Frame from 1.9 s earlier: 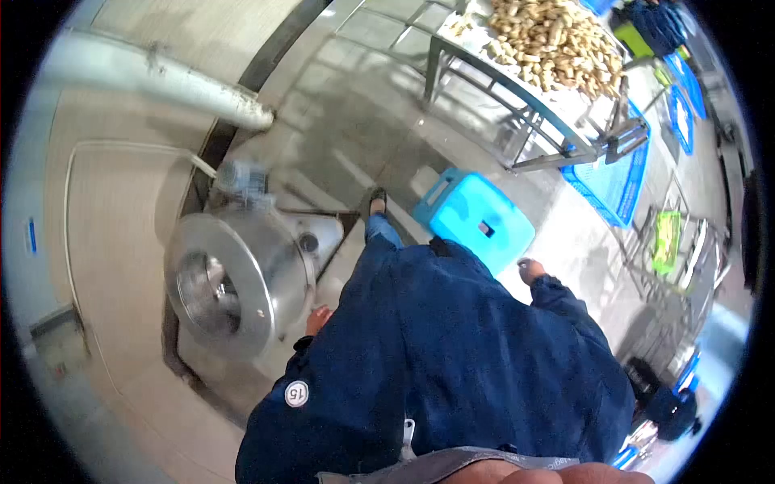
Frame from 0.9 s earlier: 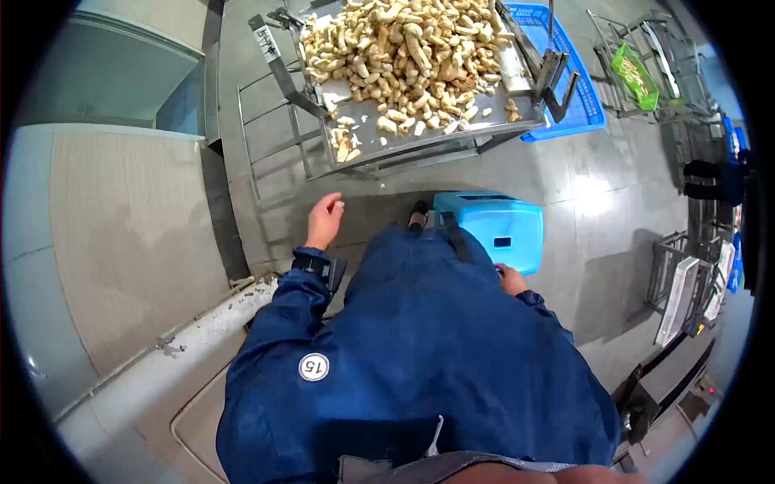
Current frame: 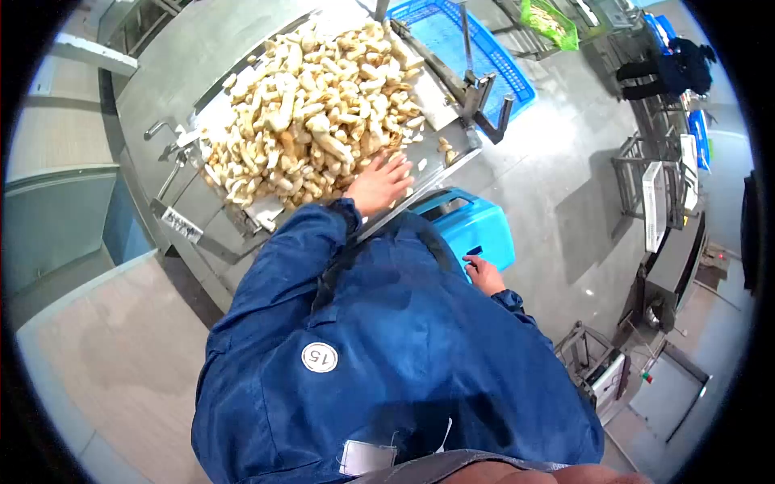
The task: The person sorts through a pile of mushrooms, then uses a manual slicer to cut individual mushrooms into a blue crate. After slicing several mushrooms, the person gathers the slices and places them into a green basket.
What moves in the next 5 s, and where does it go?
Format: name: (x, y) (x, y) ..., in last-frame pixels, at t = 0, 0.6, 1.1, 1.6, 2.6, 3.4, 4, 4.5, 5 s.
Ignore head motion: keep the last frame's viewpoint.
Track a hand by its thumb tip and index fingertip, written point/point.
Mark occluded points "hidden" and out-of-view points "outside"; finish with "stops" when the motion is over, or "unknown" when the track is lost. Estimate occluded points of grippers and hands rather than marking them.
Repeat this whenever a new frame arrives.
pile of pale mushrooms: (312, 115) (313, 110) (309, 96) (302, 103) (325, 111) (321, 119) (303, 94) (307, 103) (312, 100)
left hand: (399, 192)/(412, 179) (365, 201)/(377, 187) (428, 58)/(418, 37) (391, 49)/(378, 41) (280, 65)/(265, 81) (253, 86)/(243, 85) (422, 56)/(407, 32) (422, 122)/(417, 114) (412, 127)/(405, 115)
right hand: (468, 266)/(466, 259) (483, 252)/(480, 246) (529, 202)/(524, 197) (550, 198)/(544, 196) (531, 188)/(527, 185) (535, 198)/(529, 192) (531, 189)/(525, 186) (532, 199)/(526, 196) (533, 167)/(528, 164)

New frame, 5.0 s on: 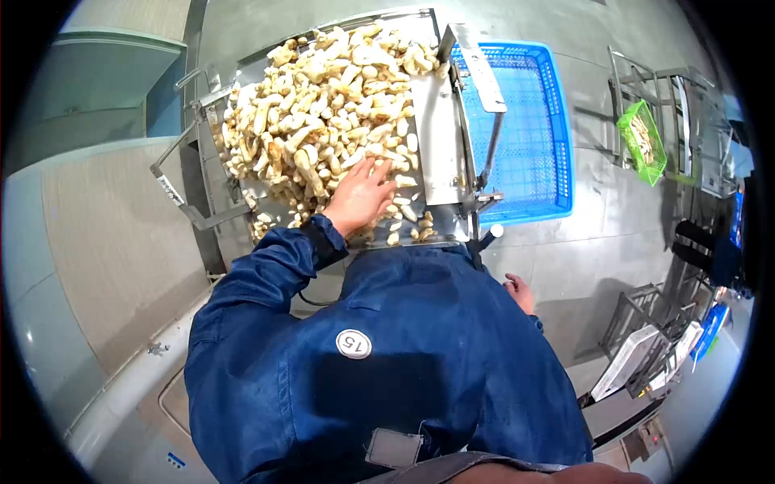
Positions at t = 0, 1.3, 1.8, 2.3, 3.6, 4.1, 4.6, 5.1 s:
pile of pale mushrooms: (325, 119) (331, 118) (337, 130) (329, 123) (328, 111) stops
left hand: (391, 199)/(394, 183) (422, 98)/(427, 71) (419, 240)/(435, 218) (401, 227)/(404, 215) (458, 137)/(452, 134) stops
right hand: (508, 283)/(508, 276) (510, 299)/(507, 293) (526, 276)/(526, 268) (528, 280)/(527, 273) (488, 224)/(482, 220) (497, 210)/(488, 229) (479, 216)/(477, 226) (483, 215)/(477, 225)

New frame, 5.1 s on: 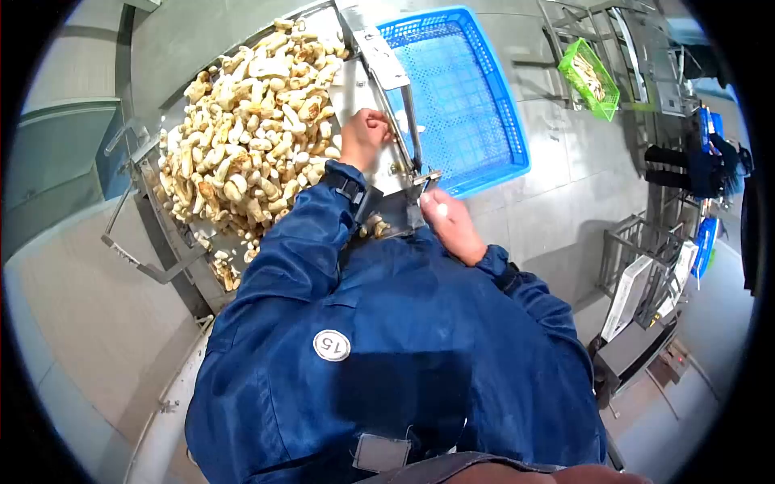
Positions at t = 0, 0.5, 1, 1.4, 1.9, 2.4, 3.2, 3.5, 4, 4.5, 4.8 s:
pale mushroom: hidden hidden hidden (343, 141) (376, 117) (381, 120) (380, 121) (382, 122) (382, 122) (387, 127) hidden
left hand: (385, 125)/(381, 121) (390, 122)/(385, 119) (326, 137)/(325, 132) (345, 149)/(337, 137) (383, 119)/(370, 115) (382, 118)/(375, 118) (385, 120)/(381, 118) (386, 119)/(382, 119) (386, 119)/(383, 118) (386, 114)/(391, 127) (371, 105)/(368, 104)

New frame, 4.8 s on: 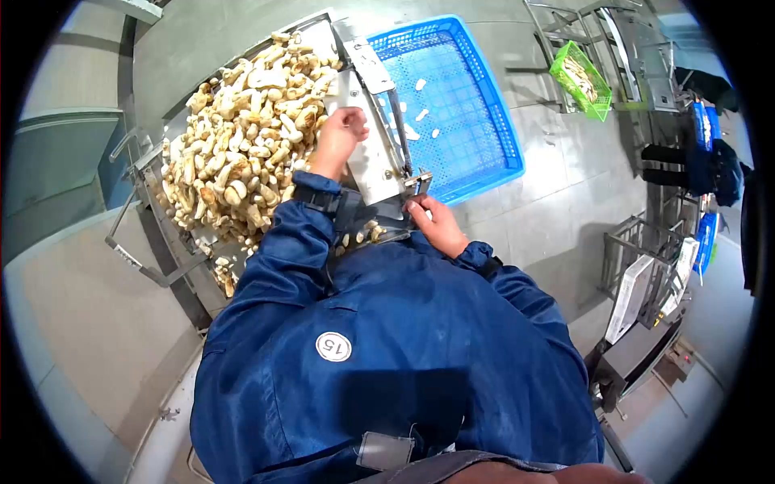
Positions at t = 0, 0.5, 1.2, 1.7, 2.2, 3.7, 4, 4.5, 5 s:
pale mushroom: hidden hidden (363, 129) (367, 127) hidden (375, 119) hidden hidden hidden
pale mushroom: hidden hidden hidden hidden hidden hidden hidden (327, 160) (352, 143)
left hand: (364, 112)/(362, 112) (335, 163)/(336, 158) (375, 128)/(359, 124) (374, 126)/(370, 117) (376, 127)/(372, 116) (389, 120)/(380, 110) (349, 116)/(347, 105) (322, 170)/(325, 165) (355, 137)/(355, 134)

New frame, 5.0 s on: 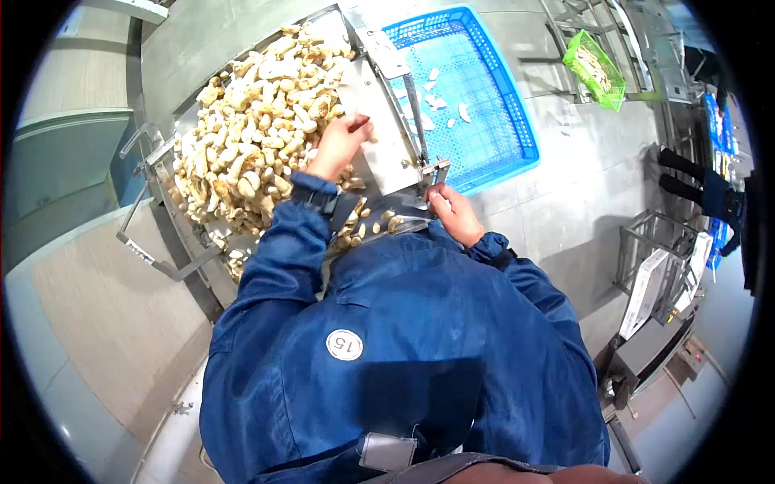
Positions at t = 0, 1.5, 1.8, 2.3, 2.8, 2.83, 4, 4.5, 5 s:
pale mushroom: (367, 132) hidden (392, 117) (392, 119) hidden hidden hidden hidden hidden
left hand: (370, 126)/(369, 123) (390, 109)/(385, 106) (391, 114)/(389, 110) (390, 114)/(389, 113) (380, 105)/(377, 100) (374, 109)/(372, 105) (392, 102)/(381, 107) (389, 120)/(380, 106) (390, 117)/(381, 105)
right hand: (432, 195)/(426, 201) (431, 192)/(428, 199) (434, 188)/(430, 196) (434, 192)/(428, 199) (432, 193)/(425, 199) (432, 192)/(425, 199) (435, 192)/(427, 192) (432, 193)/(425, 196) (437, 176)/(428, 183)

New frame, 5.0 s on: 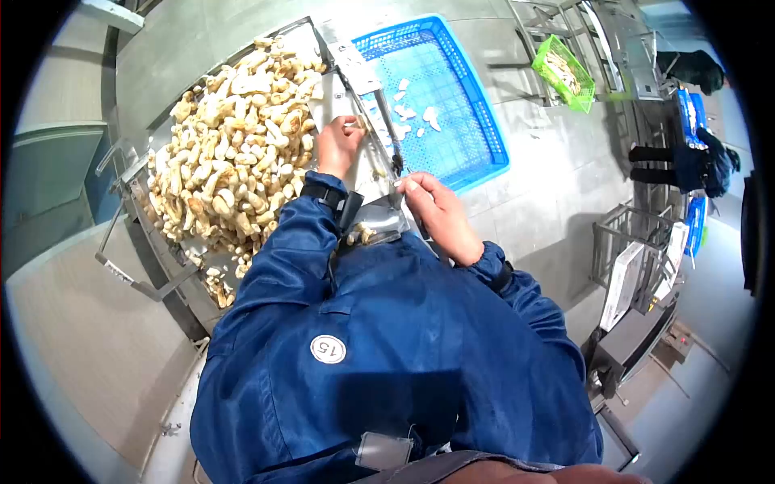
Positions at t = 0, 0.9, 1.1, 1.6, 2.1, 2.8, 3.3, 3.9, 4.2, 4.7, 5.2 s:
pale mushroom: hidden hidden hidden hidden hidden hidden (337, 213) (326, 178) (322, 177) (304, 178) (322, 168)
left hand: (361, 130)/(351, 119) (357, 122)/(356, 115) (359, 128)/(355, 123) (367, 125)/(365, 122) (330, 134)/(325, 125) (327, 232)/(332, 216) (330, 220)/(331, 207) (324, 191)/(320, 167) (308, 182)/(312, 165) (304, 191)/(303, 186) (316, 179)/(315, 175)
right hand: (408, 188)/(400, 196) (404, 202)/(399, 207) (403, 200)/(395, 205) (404, 207)/(395, 209) (403, 206)/(394, 207) (402, 205)/(393, 207) (405, 205)/(395, 205) (403, 204)/(394, 203) (401, 207)/(402, 211) (404, 203)/(396, 206) (401, 205)/(396, 205)

